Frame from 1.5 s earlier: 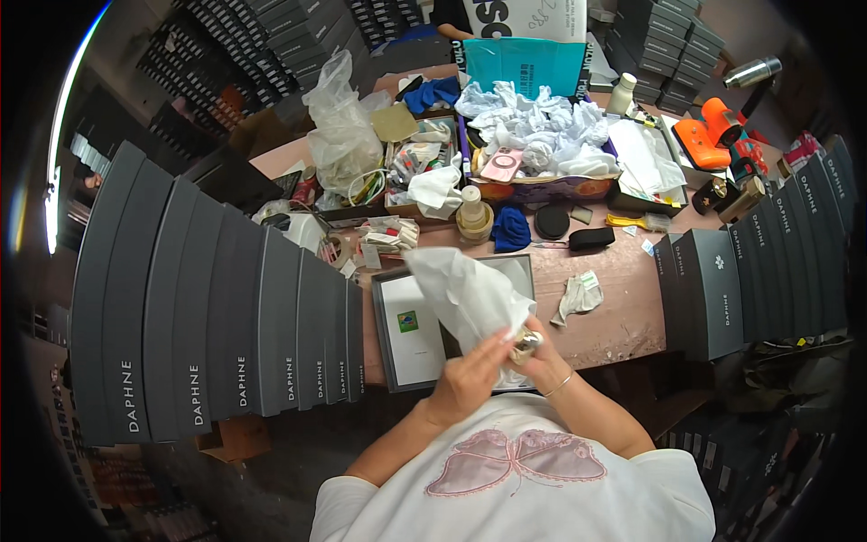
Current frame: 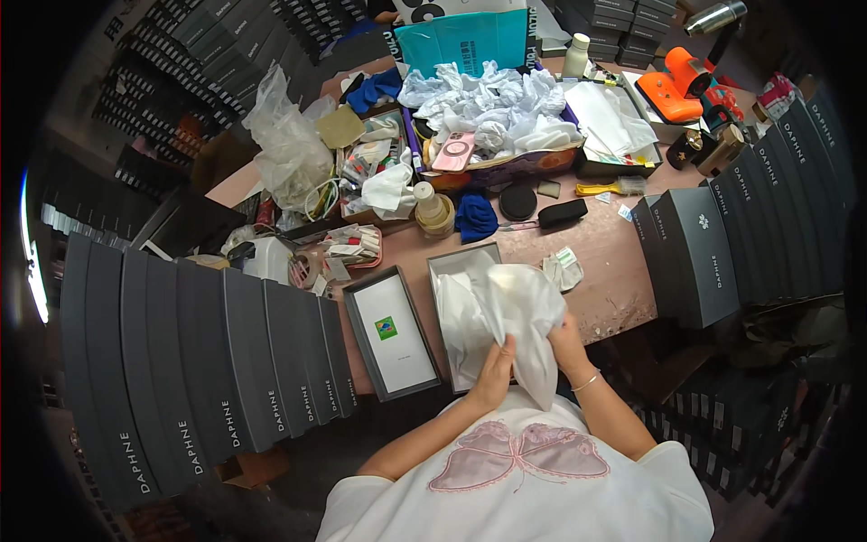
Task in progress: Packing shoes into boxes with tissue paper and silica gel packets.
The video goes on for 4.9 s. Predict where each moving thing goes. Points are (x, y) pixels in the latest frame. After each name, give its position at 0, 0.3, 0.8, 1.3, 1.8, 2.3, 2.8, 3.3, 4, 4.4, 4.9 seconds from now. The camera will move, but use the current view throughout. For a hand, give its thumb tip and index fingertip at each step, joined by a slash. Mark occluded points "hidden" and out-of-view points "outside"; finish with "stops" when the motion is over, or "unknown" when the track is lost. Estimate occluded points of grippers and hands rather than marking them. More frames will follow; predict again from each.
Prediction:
white shoe dust bag: (523, 325) (589, 343) (577, 319) (479, 318) (476, 316) hidden hidden hidden hidden hidden hidden
gray shoebox base: (467, 314) (467, 314) (467, 314) (467, 314) (467, 314) (477, 325) (470, 328) (695, 257) (700, 253) stops
gray DAPHNE shoebox lid: (392, 333) (392, 333) (392, 333) (392, 333) (418, 329) (477, 311) (462, 319) (724, 242) (729, 242) stops
gray shoebox base: (108, 373) (108, 373) (108, 373) (108, 373) (108, 373) (108, 373) (108, 373) (108, 373) (129, 455) (311, 497) (482, 335)
gray DAPHNE shoebox lid: (79, 369) (79, 369) (79, 369) (79, 369) (79, 369) (79, 369) (79, 369) (79, 369) (85, 390) (320, 421) (485, 315)
left hand: (513, 338)/(524, 336) (488, 268)/(491, 262) (468, 302)/(463, 287) (455, 325)/(449, 312) (401, 381)/(411, 389) (447, 339)/(444, 333) (448, 352)/(446, 343) (647, 381)/(652, 335) (454, 443)/(436, 419) (363, 426)/(366, 390) (451, 334)/(464, 332)
right hand: (534, 318)/(533, 297) (598, 336)/(577, 328) (590, 312)/(572, 306) (490, 316)/(481, 291) (507, 323)/(511, 290) (499, 315)/(507, 306) (502, 345)/(506, 321) (758, 274)/(756, 254) (143, 447)/(134, 449) (498, 464)/(487, 480) (516, 341)/(521, 324)

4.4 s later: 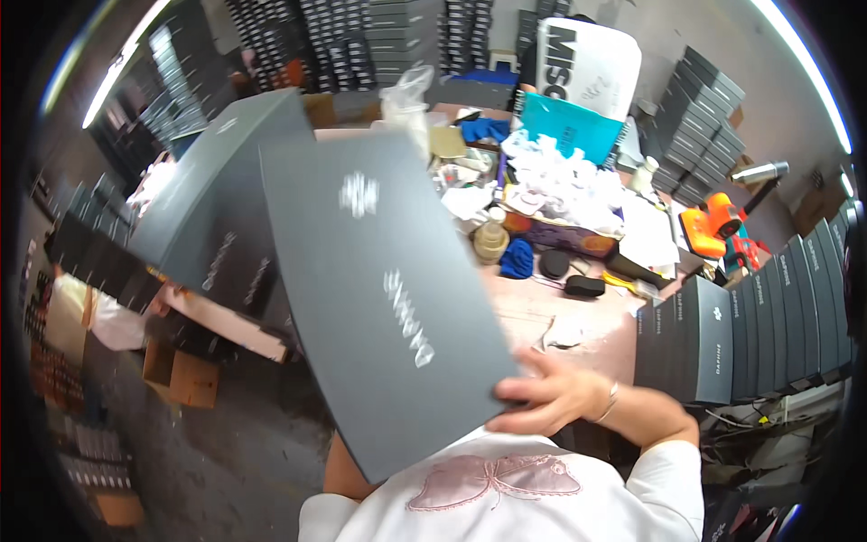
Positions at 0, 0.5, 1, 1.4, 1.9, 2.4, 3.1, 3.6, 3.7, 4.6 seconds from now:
gray shoebox base: (385, 309) (498, 333) (511, 286) stops
gray DAPHNE shoebox lid: (385, 291) (498, 326) (481, 285) (422, 284) stops
white shoe dust bag: hidden hidden (514, 329) (499, 323) (520, 292) (481, 302) (470, 318) (468, 339) (461, 331) (470, 294)
left hand: (383, 344)/(400, 317) (456, 341)/(465, 348) (401, 303)/(409, 297) (497, 357)/(506, 337) (504, 338)/(516, 338) (430, 322)/(469, 329) (448, 302)/(487, 307) (423, 306)/(463, 308) (427, 304)/(463, 307) (404, 300)/(428, 308)
right hand: (499, 409)/(490, 413) (510, 367)/(517, 359) (466, 359)/(473, 354) (512, 349)/(521, 325) (526, 320)/(545, 304) (498, 344)/(506, 351) (519, 316)/(524, 325) (497, 332)/(500, 329) (490, 345)/(493, 335) (490, 366)/(494, 332)

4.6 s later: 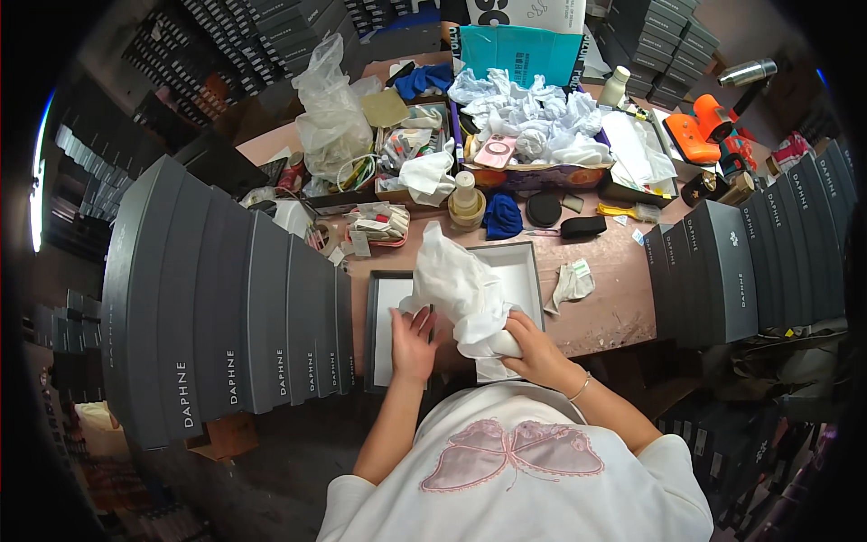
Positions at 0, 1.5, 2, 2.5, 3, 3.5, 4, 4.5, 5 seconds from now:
white shoe dust bag: (461, 291) (422, 280) (449, 271) (409, 279) stops
white slingback high-heel shoe: (503, 341) (514, 298) (539, 278) (472, 348) (468, 328) (457, 325) (466, 339) (469, 335) (475, 342)
crumpled tissue paper wad: hidden hidden hidden (498, 344) (474, 327) (515, 286) stops
left hand: (392, 310)/(420, 304) (359, 265)/(353, 274) (384, 315)/(382, 318) (416, 281)/(445, 297) (474, 356)/(463, 315) (429, 324)/(464, 319) (437, 288)/(449, 286) (444, 282)/(448, 272) (446, 287)/(452, 286)
right hand: (504, 359)/(499, 323) (544, 336)/(540, 308) (542, 318)/(542, 294) (538, 353)/(531, 347) (475, 345)/(484, 323) (479, 339)/(482, 308) (439, 337)/(451, 334) (492, 344)/(476, 320) (444, 300)/(452, 296)

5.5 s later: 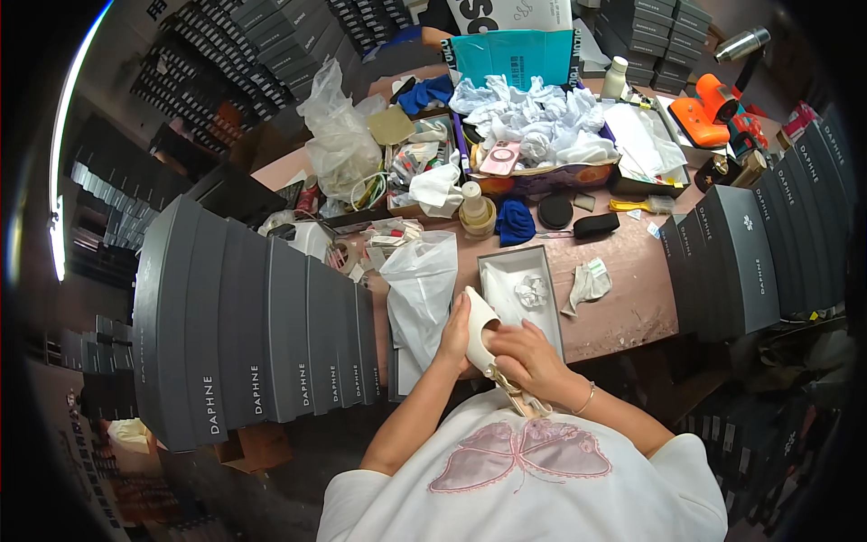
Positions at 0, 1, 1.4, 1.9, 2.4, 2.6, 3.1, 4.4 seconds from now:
white slingback high-heel shoe: (490, 347) (497, 336) (501, 333) (490, 327) (491, 324) (500, 322) (460, 317) (473, 324)
crumpled tissue paper wad: (530, 290) (530, 290) (534, 282) (500, 319) (498, 306) hidden hidden hidden
left hand: (463, 294)/(483, 295) (470, 327)/(498, 324) (471, 331)/(510, 332) (495, 355)/(486, 325) (500, 357)/(490, 328) (501, 355)/(502, 330) (452, 327)/(491, 308) (479, 344)/(494, 342)
right hand: (494, 364)/(493, 352) (502, 385)/(500, 366) (537, 281)/(530, 268) (508, 332)/(501, 313) (501, 322)/(501, 292) (493, 315)/(501, 278) (506, 385)/(503, 369) (559, 330)/(558, 326)

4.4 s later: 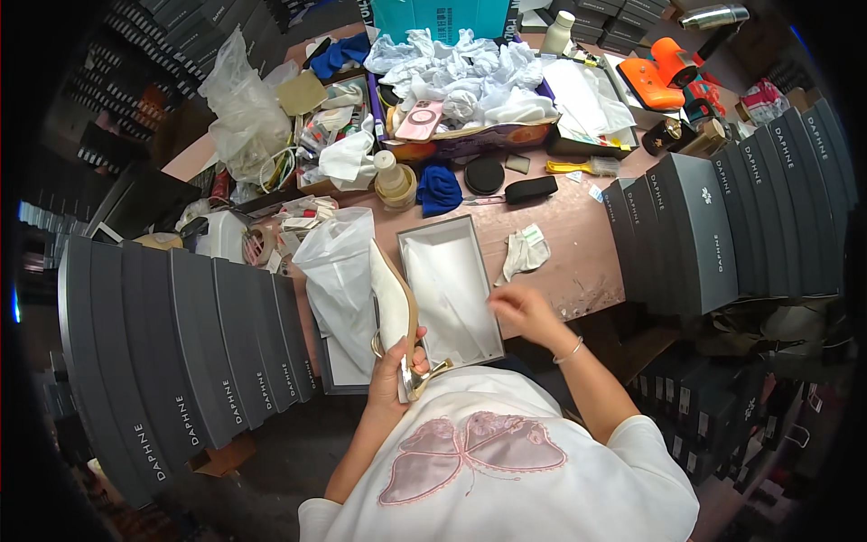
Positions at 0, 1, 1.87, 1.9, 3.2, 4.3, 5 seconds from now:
white slingback high-heel shoe: (394, 316) (424, 318) (432, 305) (430, 306) (425, 313) (415, 305) (418, 309)
small off-white wiping cloth: (524, 252) (527, 274) (529, 324) (523, 332) (444, 383) (463, 342) (431, 372)
left hand: (402, 339)/(420, 331) (436, 340)/(433, 331) (406, 318)/(451, 317) (403, 317)/(453, 318) (410, 329)/(439, 325) (399, 321)/(445, 324) (404, 326)/(437, 324)
right hand: (491, 313)/(490, 308) (539, 260)/(541, 256) (535, 279)/(530, 279) (530, 291)/(527, 291) (453, 394)/(451, 387) (464, 354)/(464, 343) (444, 386)/(441, 385)

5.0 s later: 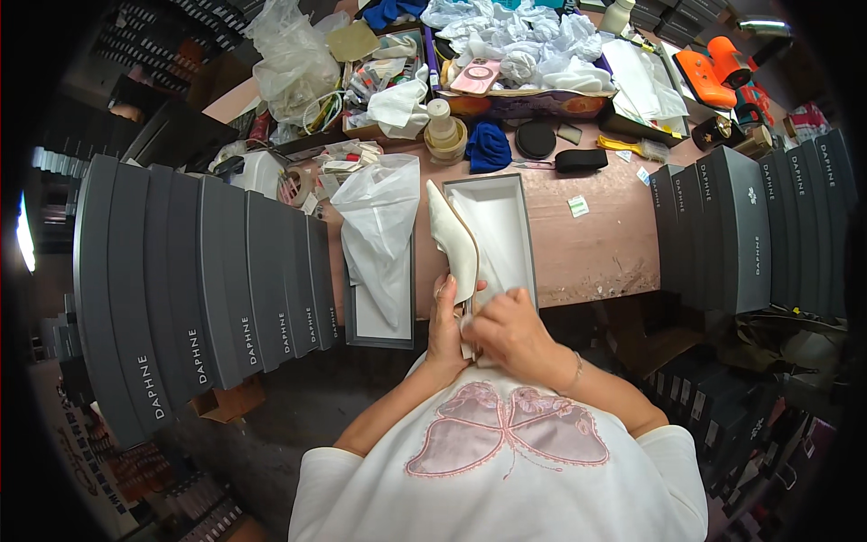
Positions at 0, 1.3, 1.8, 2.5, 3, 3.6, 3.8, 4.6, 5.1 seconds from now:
white slingback high-heel shoe: (459, 262) (444, 255) (425, 248) (421, 257) (430, 261) (429, 255) (414, 243) (421, 250) (421, 254)
small off-white wiping cloth: (469, 327) (463, 328) (457, 351) (485, 360) (437, 344) (444, 326) (460, 349) (428, 322) (465, 327)
left hand: (443, 277)/(477, 280) (426, 268)/(468, 273) (403, 258)/(453, 259) (400, 275)/(438, 252) (414, 279)/(452, 258) (411, 274)/(447, 250) (397, 271)/(431, 238) (412, 249)/(440, 238) (412, 255)/(440, 244)
right hand: (479, 344)/(476, 342) (468, 352)/(466, 342) (468, 363)/(466, 356) (488, 372)/(483, 357) (452, 355)/(442, 341) (454, 344)/(443, 332) (466, 357)/(458, 342) (452, 339)/(432, 324) (471, 321)/(468, 310)

